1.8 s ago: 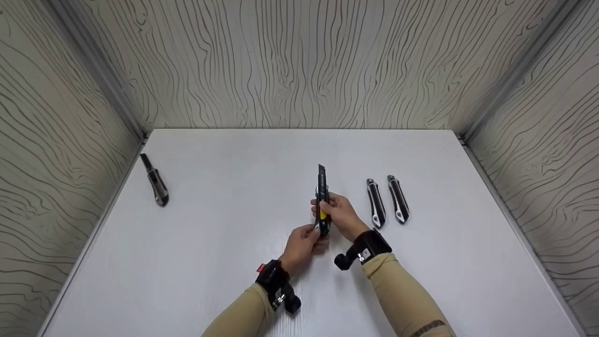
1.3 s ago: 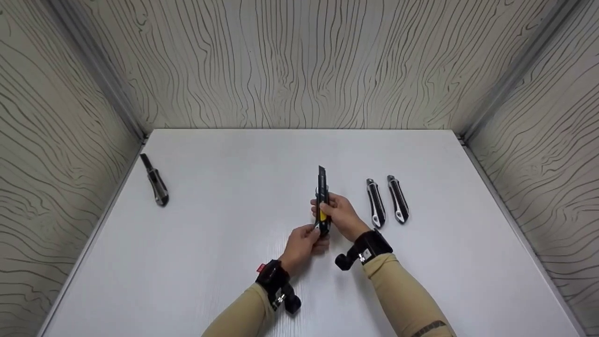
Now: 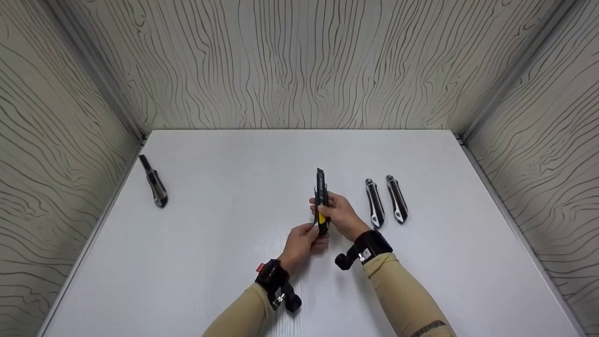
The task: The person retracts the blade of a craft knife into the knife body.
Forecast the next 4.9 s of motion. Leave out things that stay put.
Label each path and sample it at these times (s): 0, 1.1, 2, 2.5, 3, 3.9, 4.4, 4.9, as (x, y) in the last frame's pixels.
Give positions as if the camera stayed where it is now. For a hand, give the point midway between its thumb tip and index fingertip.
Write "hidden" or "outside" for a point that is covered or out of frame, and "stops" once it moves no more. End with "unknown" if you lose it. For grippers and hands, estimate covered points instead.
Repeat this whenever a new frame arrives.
black craft knife with yellow slider: (322, 202) (323, 199) (322, 201) (323, 201) (322, 201) (322, 201) (322, 202) (334, 203)
left hand: (329, 236) (330, 233) (330, 234) (330, 233) (329, 233) (329, 233) (331, 235) (341, 238)
right hand: (326, 208) (326, 208) (326, 210) (326, 210) (326, 210) (325, 212) (325, 215) (338, 215)

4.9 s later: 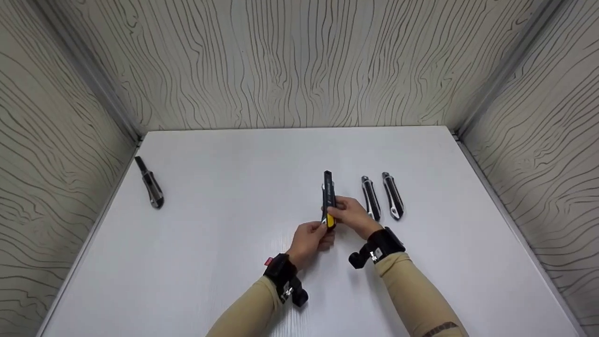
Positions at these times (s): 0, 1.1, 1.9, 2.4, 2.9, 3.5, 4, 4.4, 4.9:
black craft knife with yellow slider: (329, 201) (351, 203) stops
left hand: (338, 236) (348, 237) (337, 235) (334, 234) (323, 226) (266, 209) (199, 205) (166, 211) (171, 209)
right hand: (334, 213) (360, 210) (358, 212) (358, 214) (359, 204) (321, 205) (291, 212) stops

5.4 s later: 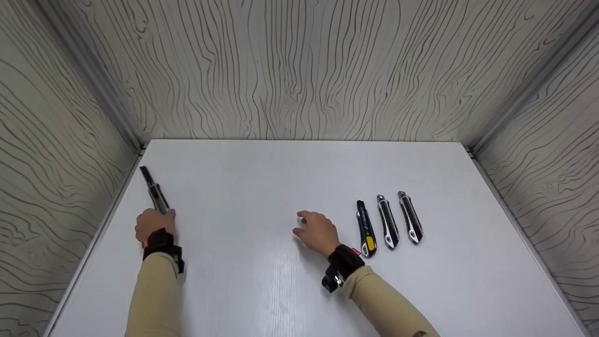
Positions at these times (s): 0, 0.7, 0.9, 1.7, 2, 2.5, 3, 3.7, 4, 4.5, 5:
silver and black craft knife: (157, 198) (172, 201) (181, 198) (257, 199) (289, 207) (322, 217) (329, 225) (331, 228) (332, 229) (335, 232) (336, 233)
left hand: (175, 225) (185, 226) (193, 223) (264, 223) (293, 230) (322, 241) (330, 251) (327, 250) (334, 256) (340, 261) (343, 263)
right hand: (303, 229) (306, 232) (307, 232) (322, 230) (328, 227) (334, 217) stops

